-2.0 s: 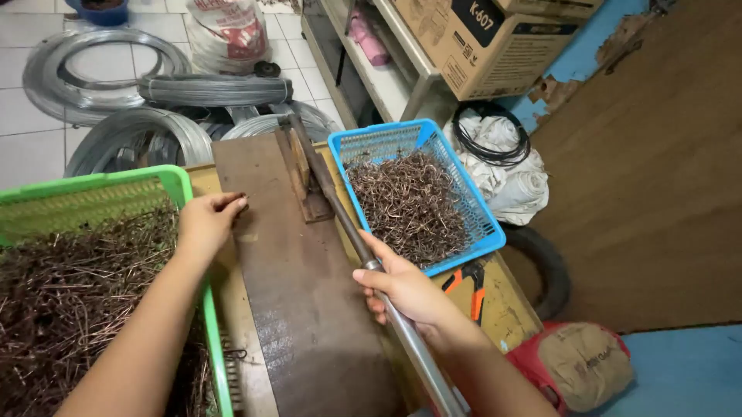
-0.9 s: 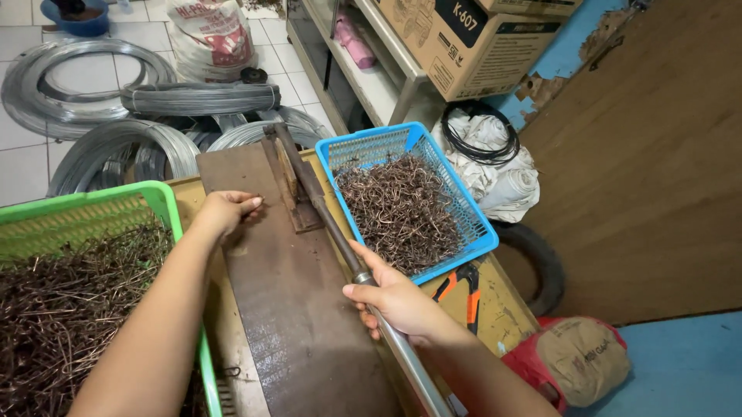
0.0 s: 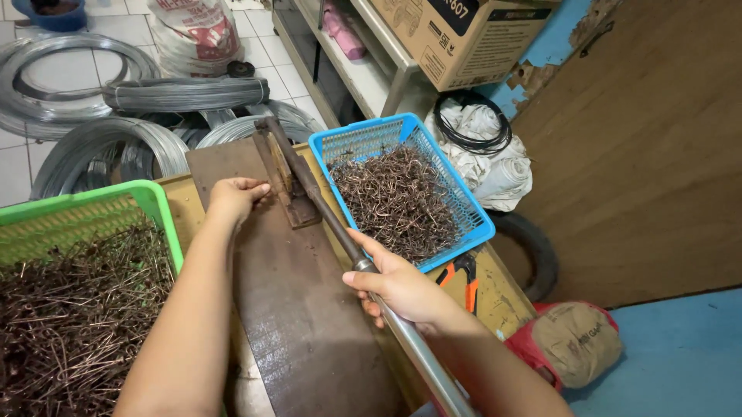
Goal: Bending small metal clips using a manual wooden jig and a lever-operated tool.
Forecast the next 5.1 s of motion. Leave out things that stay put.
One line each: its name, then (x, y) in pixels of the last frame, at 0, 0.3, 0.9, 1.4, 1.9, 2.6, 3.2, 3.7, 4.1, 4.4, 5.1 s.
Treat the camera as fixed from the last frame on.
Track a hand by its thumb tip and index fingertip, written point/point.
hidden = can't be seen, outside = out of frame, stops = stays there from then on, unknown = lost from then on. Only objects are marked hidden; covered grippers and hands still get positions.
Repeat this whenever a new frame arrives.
long metal lever handle: (362, 264) (362, 265) (361, 271) (357, 282) (354, 294) (355, 298) (354, 291) (351, 294) (350, 295) (352, 296) (350, 290)
small copper wire clips: (272, 191) (274, 191) (276, 190) (285, 190) stops
left hand: (269, 185)/(266, 183) (270, 185)/(266, 185) (273, 185)/(269, 184) (279, 183)/(275, 181) (280, 183)/(275, 179) (353, 214)/(344, 174) (391, 265)/(395, 225) (389, 266)/(392, 226) (388, 267)/(392, 227) (386, 265)/(393, 225) (396, 251)/(391, 213)
right hand: (346, 279)/(348, 231) (346, 281)/(347, 233) (345, 286)/(346, 235) (339, 295)/(346, 243) (335, 300)/(343, 253) (338, 305)/(348, 259) (325, 306)/(338, 297) (348, 300)/(338, 299) (342, 293)/(338, 288) (346, 299)/(347, 296) (328, 302)/(343, 293)

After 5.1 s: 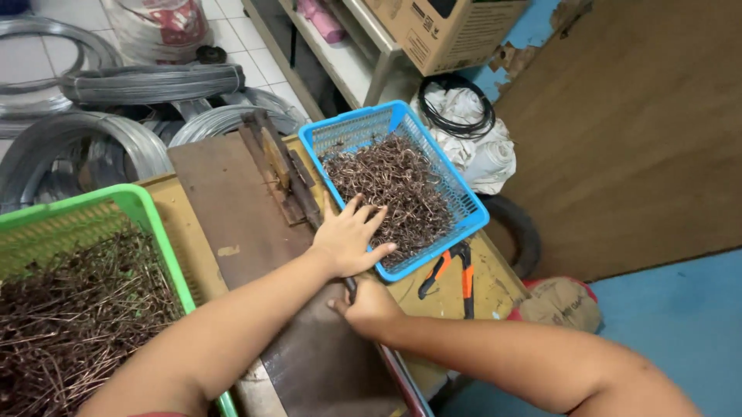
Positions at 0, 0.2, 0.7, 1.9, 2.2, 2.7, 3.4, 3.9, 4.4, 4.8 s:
long metal lever handle: (350, 287) (350, 287) (349, 285) (367, 283) (359, 301) (356, 302) (358, 300) (358, 298) (360, 302) (370, 261)
left hand: (396, 245)/(387, 206) (394, 240)/(386, 203) (387, 237)/(383, 198) (257, 179)/(260, 191) (251, 173)/(242, 185) (404, 280)/(408, 229) (400, 270)/(410, 229) (340, 211)/(324, 184) (267, 185)/(265, 185) (269, 193)/(268, 191)
right hand: (329, 301)/(343, 290) (331, 296)/(336, 280) (331, 293)/(340, 278) (352, 305)/(363, 300) (346, 308)/(356, 302) (343, 306)/(350, 297) (349, 303)/(350, 301) (345, 303)/(355, 303) (340, 308)/(355, 259) (360, 281)/(368, 219)

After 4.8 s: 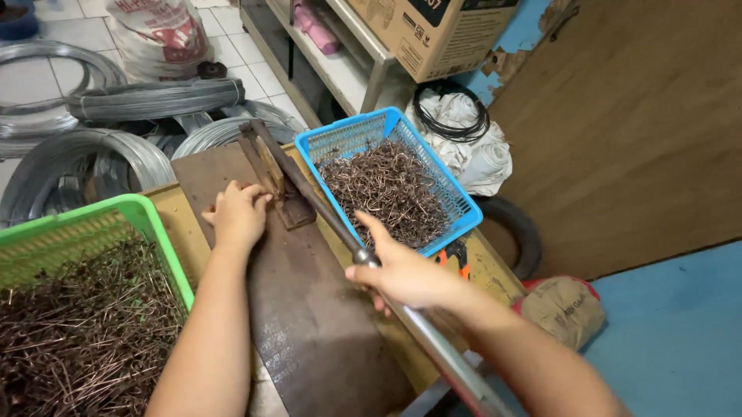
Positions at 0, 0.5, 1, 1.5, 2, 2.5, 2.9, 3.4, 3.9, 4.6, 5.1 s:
long metal lever handle: (362, 256) (366, 279) (360, 293) stops
small copper wire clips: (272, 195) (268, 199) (248, 183) (288, 172) hidden hidden hidden hidden hidden hidden hidden
small copper wire clips: hidden hidden hidden hidden hidden hidden hidden hidden (114, 300) (242, 266) (232, 199)
left hand: (267, 198)/(266, 195) (254, 200)/(255, 196) (240, 186)/(245, 190) (270, 167)/(291, 171) (211, 177)/(223, 172) (164, 248)/(133, 234) (176, 309)/(147, 303) (174, 342)/(155, 324) (118, 321)/(110, 280) (234, 237)/(248, 222) (227, 192)/(221, 188)
right hand: (352, 275)/(360, 217) (351, 300)/(359, 247) (341, 294)/(352, 264) (342, 291)/(354, 263) (343, 297)/(352, 260) (345, 297)/(345, 254) (346, 298)/(345, 255) (346, 300)/(344, 257) (348, 301)/(345, 257) (346, 305)/(345, 258) (343, 299)/(340, 259)

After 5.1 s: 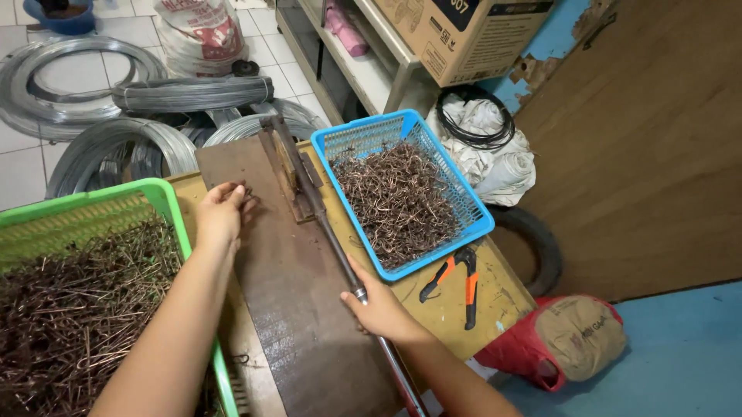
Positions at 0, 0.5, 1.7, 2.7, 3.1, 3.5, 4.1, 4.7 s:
long metal lever handle: (359, 293) (363, 263) (352, 277) (353, 286) (354, 285) (353, 287) stops
small copper wire clips: (247, 192) (269, 190) (281, 185) (285, 182) stops
left hand: (242, 185)/(238, 181) (250, 182)/(245, 180) (268, 188)/(268, 184) (280, 183)/(280, 181) stops
right hand: (342, 298)/(343, 258) (352, 275)/(351, 229) (334, 286)/(340, 241) (335, 288)/(340, 248) (336, 288)/(343, 247) (334, 289)/(342, 248) (336, 291)/(342, 253) (336, 291)/(343, 254)

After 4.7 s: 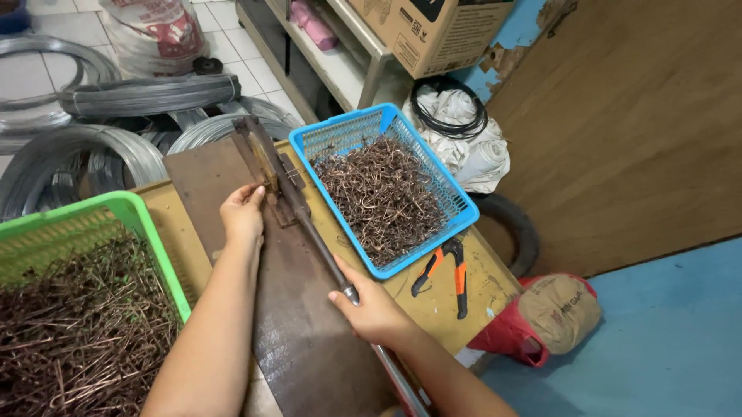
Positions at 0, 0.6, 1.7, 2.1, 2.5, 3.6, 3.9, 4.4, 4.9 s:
long metal lever handle: (350, 293) (347, 290) (345, 284) (347, 284) (345, 297) (354, 249) (357, 286) (352, 292) (350, 293)
small copper wire clips: (268, 184) (267, 183) (267, 183) (267, 183) (267, 183) (269, 207) (255, 222) (281, 207) hidden
left hand: (262, 187)/(257, 183) (383, 242)/(377, 191) (386, 244)/(382, 199) (389, 242)/(384, 199) (323, 206)/(318, 221) (264, 206)/(268, 205) (242, 218)/(244, 219) (291, 186)/(291, 178) (234, 210)/(234, 198)
right hand: (332, 294)/(334, 254) (332, 291)/(332, 262) (338, 296)/(334, 279) (341, 293)/(333, 272) (333, 303)/(337, 271) (344, 267)/(340, 208) (347, 302)/(347, 245) (340, 303)/(344, 259) (338, 305)/(340, 252)

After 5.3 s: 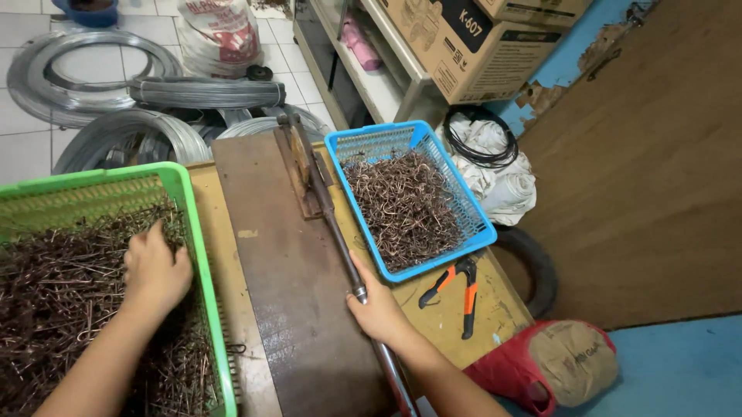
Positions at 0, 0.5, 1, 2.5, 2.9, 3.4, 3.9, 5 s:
long metal lever handle: (359, 292) (361, 290) (363, 291) (362, 290) (369, 277) (374, 253) (373, 274) (368, 276)
small copper wire clips: hidden hidden hidden (279, 262) (274, 226) (293, 183) (295, 170) (298, 178)
left hand: (183, 249)/(156, 222) (199, 302)/(186, 270) (162, 278)/(168, 225) (266, 280)/(266, 278) (261, 246)/(267, 236) (283, 181)/(285, 183) (289, 168)/(290, 163) (290, 178)/(282, 160)
right hand: (349, 295)/(349, 250) (351, 296)/(351, 250) (352, 296)/(352, 249) (344, 298)/(353, 249) (353, 290)/(359, 239) (358, 268)/(360, 219) (359, 285)/(361, 239) (352, 287)/(358, 243)

